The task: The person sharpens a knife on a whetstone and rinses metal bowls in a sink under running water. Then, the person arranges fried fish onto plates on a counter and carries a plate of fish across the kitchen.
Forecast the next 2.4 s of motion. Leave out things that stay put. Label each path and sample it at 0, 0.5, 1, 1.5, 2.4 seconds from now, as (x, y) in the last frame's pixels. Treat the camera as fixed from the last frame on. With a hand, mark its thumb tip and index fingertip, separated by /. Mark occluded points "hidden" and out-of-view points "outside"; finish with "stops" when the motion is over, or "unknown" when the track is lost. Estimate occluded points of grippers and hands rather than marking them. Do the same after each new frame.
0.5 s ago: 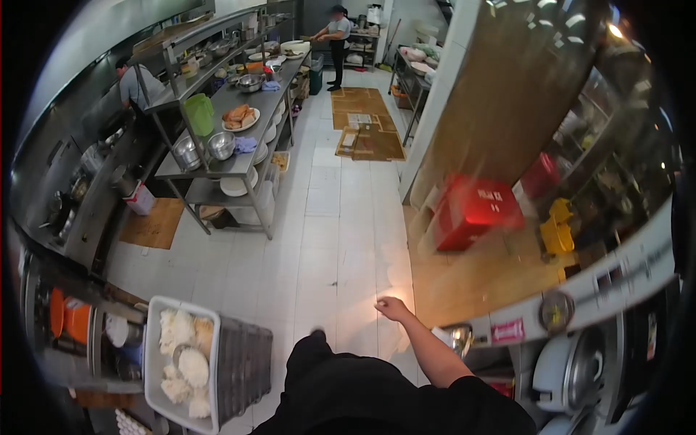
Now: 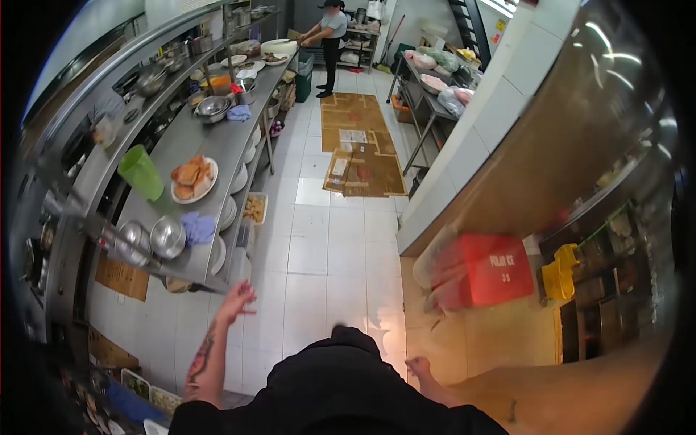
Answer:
left hand: (253, 294)/(247, 286) (277, 274)/(274, 281) (284, 104)/(281, 108) (294, 65)/(294, 67) (290, 59)/(287, 63)
right hand: (404, 360)/(408, 364) (395, 184)/(397, 186) (381, 190)/(380, 199) (385, 119)/(391, 119) (388, 116)/(394, 122)

